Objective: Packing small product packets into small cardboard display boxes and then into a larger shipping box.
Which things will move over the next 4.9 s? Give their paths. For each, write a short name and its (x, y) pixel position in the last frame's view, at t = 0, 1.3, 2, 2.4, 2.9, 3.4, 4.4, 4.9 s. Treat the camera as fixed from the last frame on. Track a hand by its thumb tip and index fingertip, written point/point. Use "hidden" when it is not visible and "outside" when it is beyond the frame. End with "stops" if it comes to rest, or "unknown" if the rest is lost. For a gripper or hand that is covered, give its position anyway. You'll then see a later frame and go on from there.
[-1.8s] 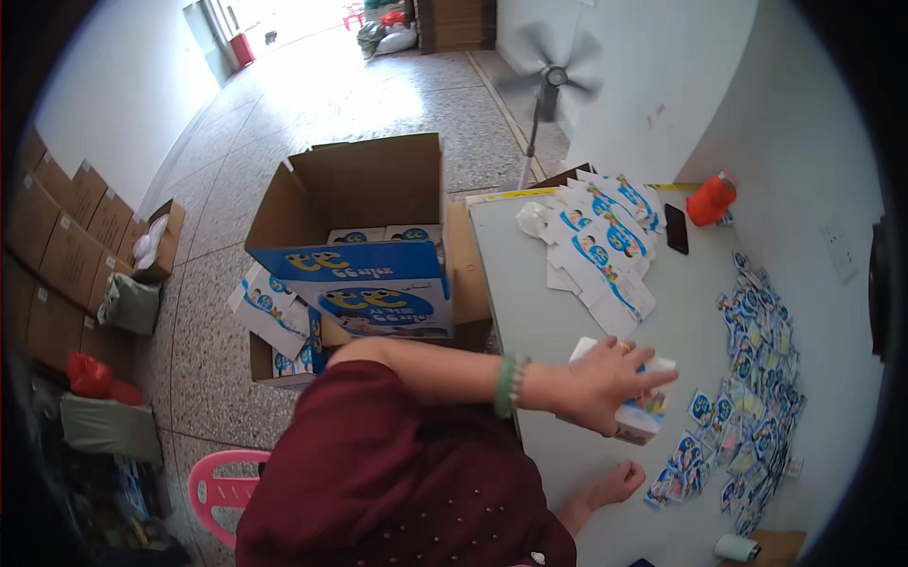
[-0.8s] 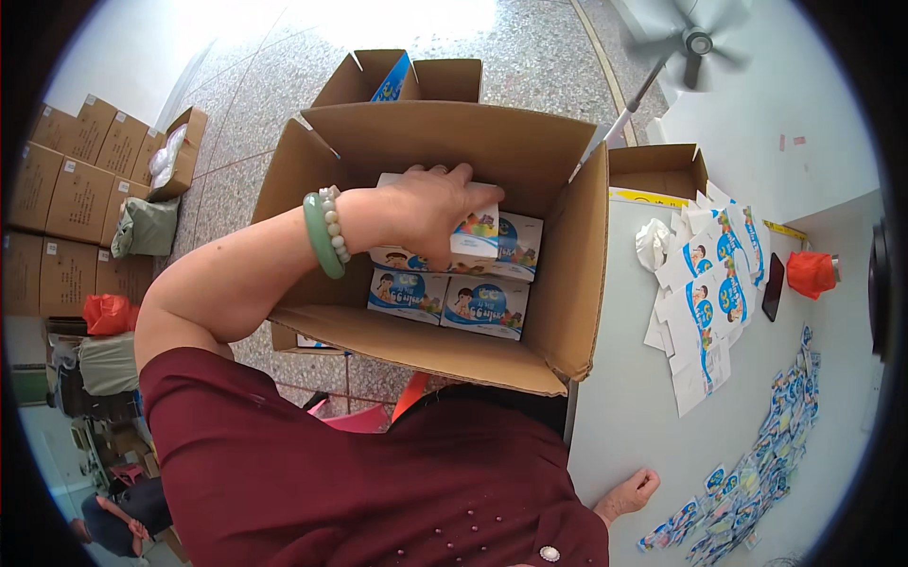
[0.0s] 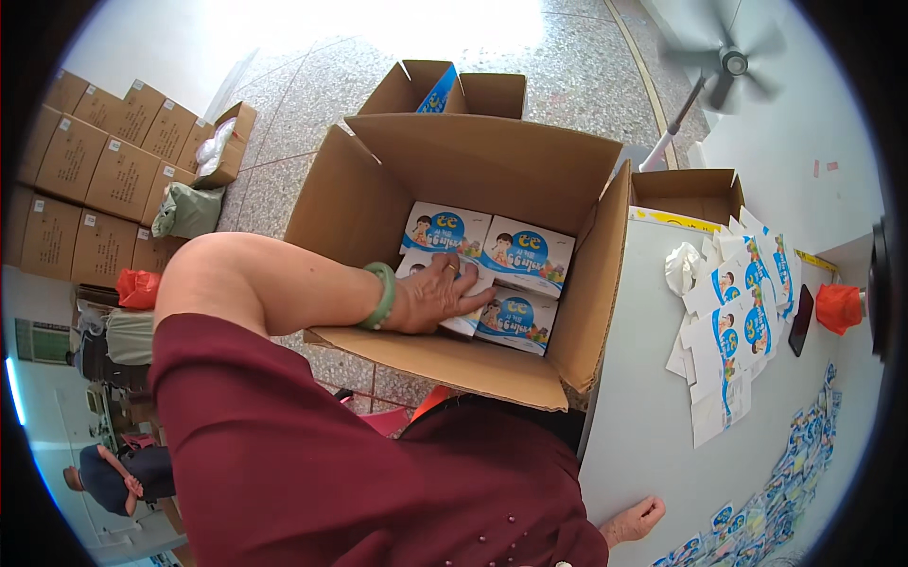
closed printed display box: (443, 292) (411, 278) (474, 314) hidden hidden hidden hidden hidden
foldable printed display box: (725, 360) (726, 347) (681, 390) (659, 415) (671, 506) (661, 527) (660, 503) (688, 532)
left hand: (431, 325)/(489, 291) (456, 287)/(469, 273) (493, 232)/(467, 220) (549, 445)/(554, 435) (649, 467)/(653, 466) (682, 468)/(692, 461) (680, 504)/(684, 494) (658, 511)/(698, 488)
right hand: (651, 500)/(654, 498) (696, 379)/(725, 366) (632, 424)/(674, 408) (655, 444)/(683, 437) (637, 515)/(636, 519) (657, 547)/(675, 537) (661, 535)/(679, 528) (656, 554)/(668, 547)

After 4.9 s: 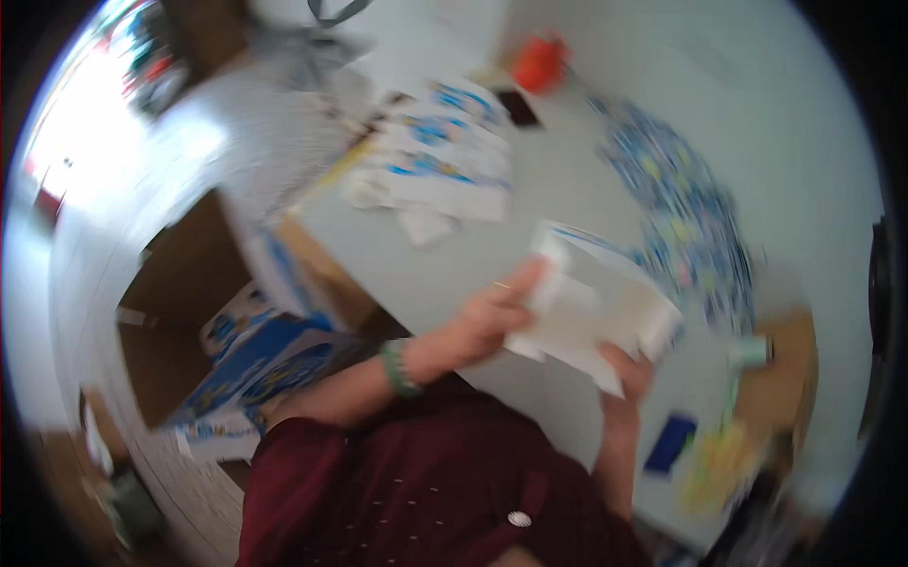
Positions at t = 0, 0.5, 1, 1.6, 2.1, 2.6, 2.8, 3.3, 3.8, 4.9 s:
foldable printed display box: (593, 305) (567, 319) (556, 324) (546, 334) (554, 337) (547, 352) (553, 364) (552, 250) (507, 225) (507, 225)
bunch of blue candy packets: (659, 334) (659, 334) (659, 334) (659, 334) (659, 334) (659, 334) (659, 334) (659, 334) (599, 334) (577, 329)
left hand: (529, 323)/(548, 275) (524, 338)/(521, 322) (501, 321)/(520, 289) (513, 294)/(525, 258) (526, 304)/(535, 290) (533, 309)/(530, 294) (529, 327)/(532, 314) (492, 322)/(521, 318) (487, 315)/(495, 306) (525, 349)/(541, 331)
right hand: (609, 347)/(611, 332) (558, 370)/(582, 343) (595, 381)/(603, 367) (569, 346)/(587, 320) (557, 360)/(568, 329) (552, 377)/(565, 342) (573, 383)/(584, 363) (608, 340)/(630, 316) (596, 344)/(623, 333) (615, 345)/(623, 341)

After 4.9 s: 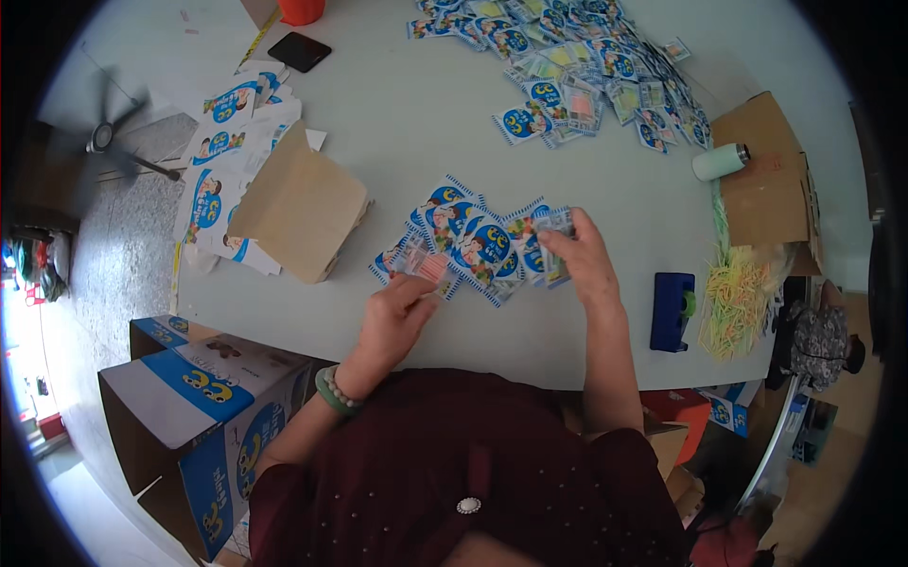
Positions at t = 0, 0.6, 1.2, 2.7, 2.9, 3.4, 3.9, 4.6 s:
bunch of blue candy packets: (472, 248) (443, 263) (432, 289) (431, 290) (395, 302) (379, 320) (362, 326) (407, 298)
left hand: (428, 303)/(433, 275) (417, 302)/(426, 287) (439, 321)/(443, 299) (407, 294)/(411, 275) (399, 303)/(402, 283) (385, 311)/(383, 297) (369, 322)/(368, 309) (379, 283)/(409, 275)
right hand: (533, 236)/(544, 223) (509, 242)/(506, 231) (483, 236)/(478, 212) (472, 285)/(474, 269) (410, 324)/(414, 294) (439, 270)/(444, 260) (427, 298)/(424, 290) (417, 305)/(428, 298)

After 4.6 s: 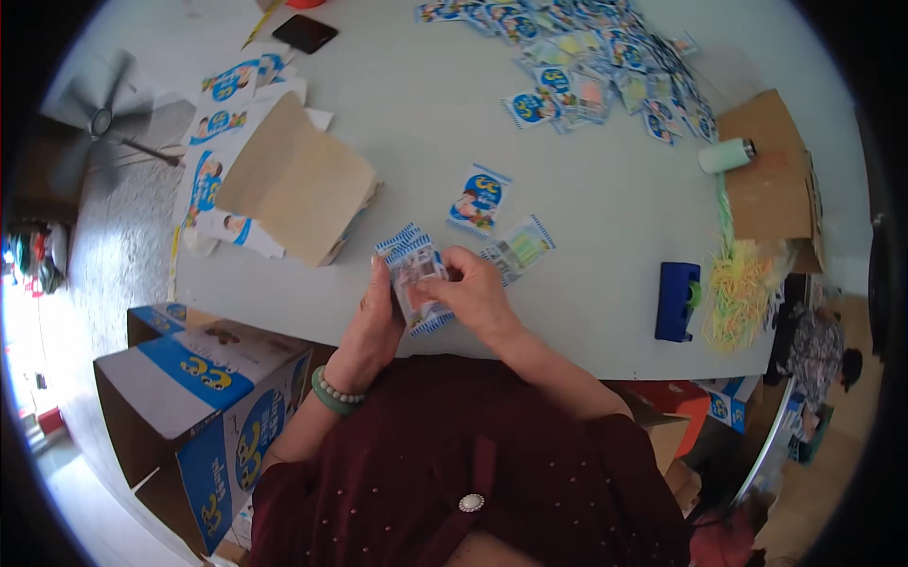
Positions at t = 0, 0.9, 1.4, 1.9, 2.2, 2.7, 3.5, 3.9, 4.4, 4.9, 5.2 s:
bunch of blue candy packets: (416, 278) (470, 337) (416, 270) (446, 240) (431, 244) (430, 252) (417, 289) (408, 299) stops
bunch of blue candy packets: hidden hidden (570, 97) (570, 97) (570, 97) (529, 145) (517, 245) (501, 248) (515, 238) (551, 224) (570, 236)
left hand: (388, 262)/(418, 255) (462, 373)/(483, 324) (415, 263)/(422, 248) (443, 238)/(446, 219) (439, 243)/(443, 223) (434, 251)/(438, 229) (426, 285)/(431, 263) (415, 291)/(423, 270) (413, 297)/(423, 275) stops
right hand: (426, 286)/(436, 279) (545, 278)/(528, 261) (516, 209)/(502, 190) (450, 251)/(468, 245) (494, 178)/(497, 169) (512, 153)/(518, 124) (549, 236)/(563, 216) (462, 259)/(481, 254) (508, 256)/(521, 236) (562, 226)/(563, 203) (580, 248)/(582, 230)

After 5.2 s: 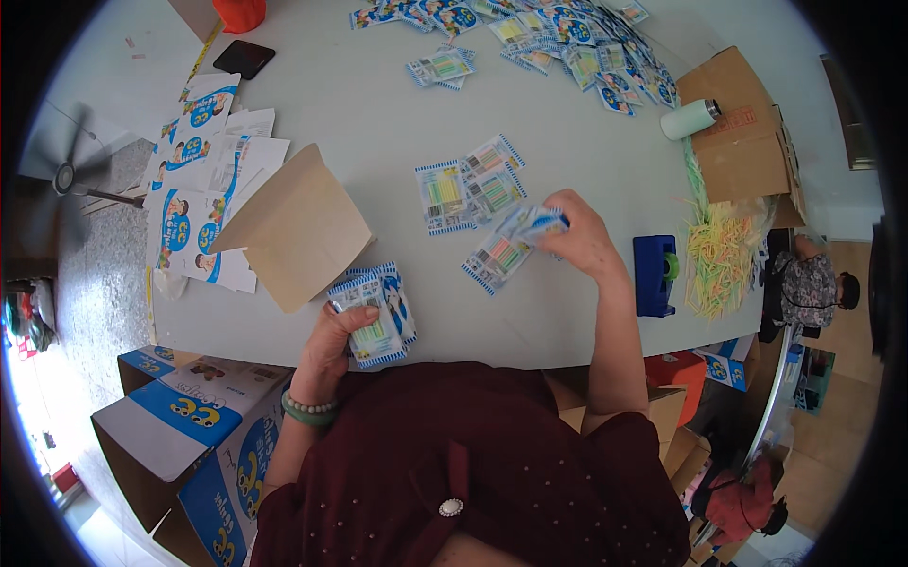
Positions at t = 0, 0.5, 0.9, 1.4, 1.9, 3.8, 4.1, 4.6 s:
foldable printed display box: (295, 231) (295, 231) (295, 231) (295, 231) (295, 231) (293, 263) (289, 264) (236, 249)
bunch of blue candy packets: (373, 315) (375, 315) (395, 291) (407, 286) (357, 254) (310, 267) (315, 275) hidden
bunch of blue candy packets: (528, 227) (498, 259) (477, 291) (419, 299) (314, 286) hidden hidden hidden
few loose candy packets: (470, 184) (470, 184) (470, 184) (470, 184) (470, 184) (470, 184) (458, 191) (456, 233)
left hand: (377, 313)/(382, 286) (380, 315)/(385, 288) (412, 290)/(398, 268) (432, 319)/(389, 252) (362, 279)/(325, 235) (321, 283)/(302, 274) (312, 275)/(289, 279) (312, 219)/(291, 210)
right hand: (544, 235)/(544, 216) (522, 273)/(515, 249) (474, 305)/(465, 257) (416, 312)/(421, 261) (416, 221)/(391, 190) (420, 256)/(416, 240) (470, 184)/(472, 156) (511, 131)/(520, 108)

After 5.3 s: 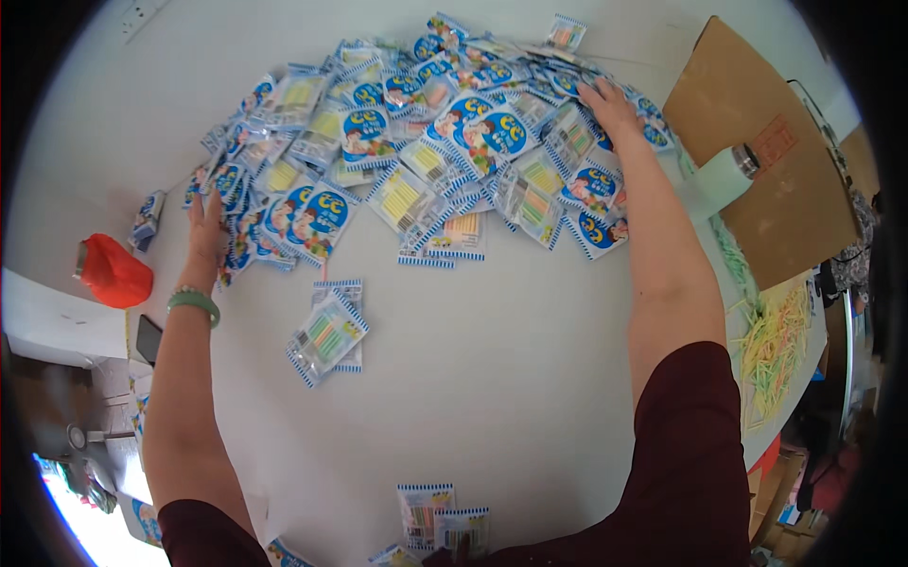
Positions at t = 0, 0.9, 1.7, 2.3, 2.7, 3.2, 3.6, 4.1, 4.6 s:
large heap of candy packets: (426, 149) (412, 263) (408, 267) (421, 261) (417, 262) (418, 262) (425, 261) (413, 273) (424, 384)
left hand: (226, 200)/(204, 196) (236, 235)/(259, 260) (250, 241)/(266, 264) (255, 240)/(268, 265) (253, 244)/(265, 266) (257, 242)/(267, 265) (254, 241)/(266, 263) (283, 242)/(299, 257) (362, 339)/(337, 310)
right hand: (582, 90)/(601, 80) (489, 147)/(473, 143) (453, 207)/(449, 193) (538, 86)/(541, 74) (528, 83)/(550, 61) (564, 66)/(576, 60) (502, 159)/(497, 148) (557, 149)/(563, 135) (506, 297)/(524, 249)

